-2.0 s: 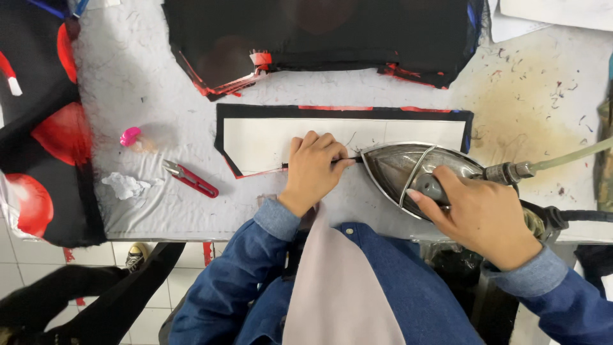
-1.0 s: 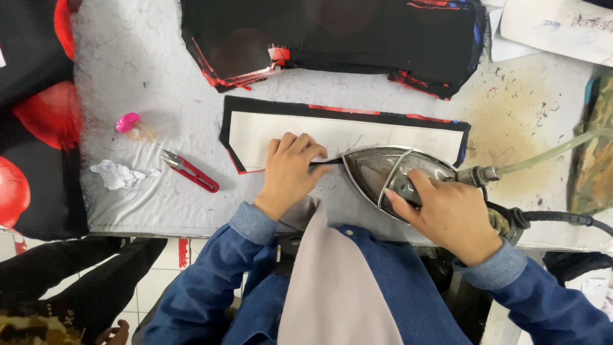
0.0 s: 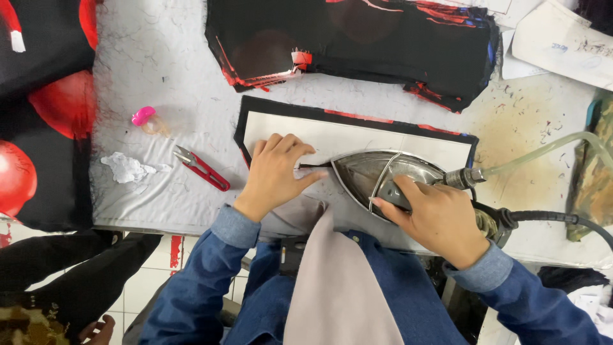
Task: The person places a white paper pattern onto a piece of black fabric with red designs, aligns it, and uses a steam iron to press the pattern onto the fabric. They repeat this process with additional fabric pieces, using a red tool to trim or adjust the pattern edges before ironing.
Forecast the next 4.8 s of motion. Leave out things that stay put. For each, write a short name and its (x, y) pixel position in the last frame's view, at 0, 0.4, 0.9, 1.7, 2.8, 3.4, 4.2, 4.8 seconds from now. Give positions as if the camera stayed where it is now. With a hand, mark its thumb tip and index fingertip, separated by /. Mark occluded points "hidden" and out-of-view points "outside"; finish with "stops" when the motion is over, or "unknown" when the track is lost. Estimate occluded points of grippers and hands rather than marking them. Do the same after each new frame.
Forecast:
steam iron: (400, 189) (398, 188) (365, 185) (433, 192) (537, 172) stops
white paper pattern: (356, 142) (355, 141) (356, 142) (358, 145) (373, 211) (375, 204) stops
black fabric strip with red print: (358, 120) (356, 120) (353, 121) (355, 122) (360, 145) (373, 144) outside outside
left hand: (320, 175)/(312, 154) (306, 160)/(302, 158) (289, 150)/(290, 145) (307, 163)/(273, 129) (251, 170)/(242, 142) (265, 129)/(257, 135) (421, 291)/(401, 315) (352, 326)/(362, 330)
right hand: (381, 202)/(400, 186) (380, 201)/(401, 186) (338, 206)/(358, 187) (420, 202)/(441, 192) (427, 206)/(418, 174) (451, 157)/(454, 165) (386, 125)/(405, 110) (387, 121)/(398, 100)

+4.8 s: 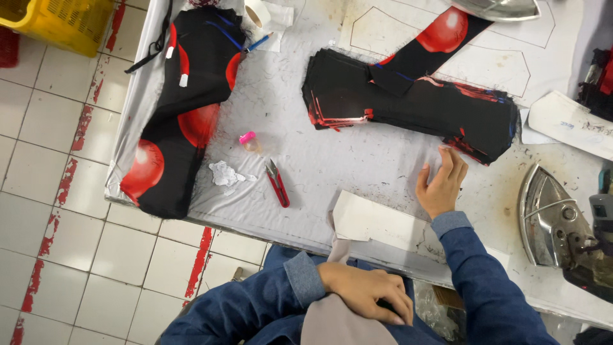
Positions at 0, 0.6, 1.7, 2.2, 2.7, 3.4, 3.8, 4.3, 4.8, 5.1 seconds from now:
black fabric strip with red print: (182, 120) (182, 120) (182, 120) (182, 120) (190, 124) (186, 117) (191, 114) (204, 112) (236, 106) (309, 141)
small white sticker: (184, 80) (184, 80) (184, 80) (184, 80) (184, 80) (182, 69) (193, 62) (206, 74) (229, 72) (274, 120)
left hand: (401, 323)/(407, 331) (355, 316)/(373, 339) (336, 305)/(352, 309) (284, 228)/(299, 226) (183, 110)/(179, 115) (150, 99)/(148, 102) (157, 102)/(154, 108) (186, 88)/(187, 76) (202, 92)/(190, 73) (253, 134)/(271, 95)
right hand: (430, 165)/(440, 149) (426, 165)/(435, 148) (296, 152)/(285, 143) (237, 146)/(244, 146) (225, 75)/(243, 80) (233, 64)/(239, 72) (239, 44)/(235, 51) (226, 71)/(237, 76) (276, 89)/(266, 69) (333, 148)/(315, 130)

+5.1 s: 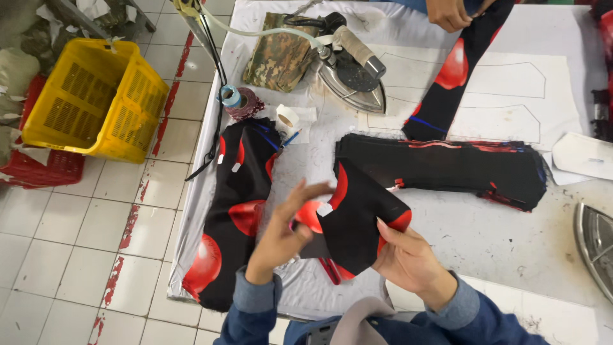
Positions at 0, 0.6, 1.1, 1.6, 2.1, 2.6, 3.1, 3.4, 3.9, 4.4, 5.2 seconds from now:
black fabric strip with red print: (354, 220) (302, 340) (344, 303) (353, 303) (376, 310) (381, 316) (382, 314) (370, 321) (360, 320) (367, 339) hidden
small white sticker: (325, 209) outside hidden hidden hidden (384, 294) (389, 294) (382, 285) (364, 284) (379, 306) hidden
left hand: (315, 227)/(320, 190) (333, 308)/(325, 315) (370, 309)/(368, 317) (373, 304)/(365, 318) (393, 310)/(371, 324) (388, 306)/(389, 307) (388, 309)/(383, 311) (385, 297)/(372, 314) (367, 297)/(370, 305) (382, 308)/(385, 310) unknown
right hand: (379, 225)/(359, 211) (402, 293)/(397, 278) (376, 305)/(367, 300) (390, 295)/(380, 296) (398, 297)/(392, 302) (400, 300)/(387, 293) (397, 287)/(393, 295) (391, 283)/(385, 283) (373, 277)/(369, 285) (387, 299)/(378, 299) (312, 272)/(319, 275)

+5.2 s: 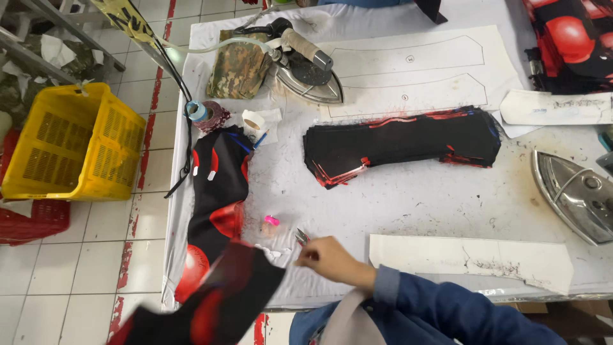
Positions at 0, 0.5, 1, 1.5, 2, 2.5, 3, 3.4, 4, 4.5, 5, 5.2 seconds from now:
white paper pattern: (469, 259) (469, 259) (466, 261) (439, 268) (439, 268) (439, 268) (439, 268) (439, 268) (439, 268) (454, 264) (427, 214) (426, 215)
black fabric strip with red print: hidden hidden (271, 251) (461, 229) (487, 165) (458, 196) (447, 197) (451, 193) (445, 186) stops
right hand: (294, 263)/(302, 265) (264, 285)/(273, 279) (455, 251)/(466, 239) (453, 276)/(418, 232) (563, 213)/(536, 201) (517, 212)/(536, 212) (521, 207)/(529, 224) (540, 209)/(545, 214) (522, 263)/(534, 258) (528, 258)/(530, 260) (500, 209)/(510, 214) (501, 210)/(512, 216)

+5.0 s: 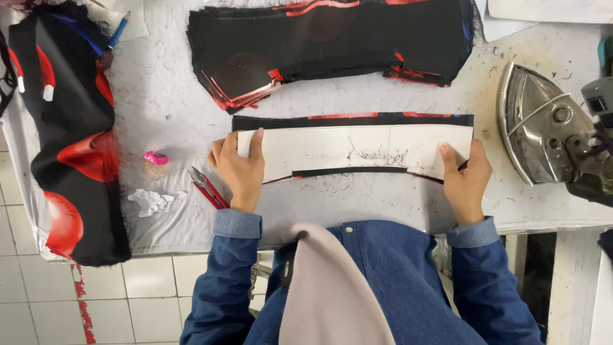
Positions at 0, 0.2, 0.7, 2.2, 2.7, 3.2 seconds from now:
left hand: (258, 130)/(247, 138) (262, 132)/(248, 140) (265, 131)/(249, 140) (238, 132)/(230, 132) (236, 131)/(232, 135) (240, 142)/(233, 149)
right hand: (443, 142)/(454, 147) (443, 143)/(455, 149) (446, 146)/(460, 147) (442, 166)/(451, 153) (445, 165)/(454, 151) (440, 165)/(459, 150)

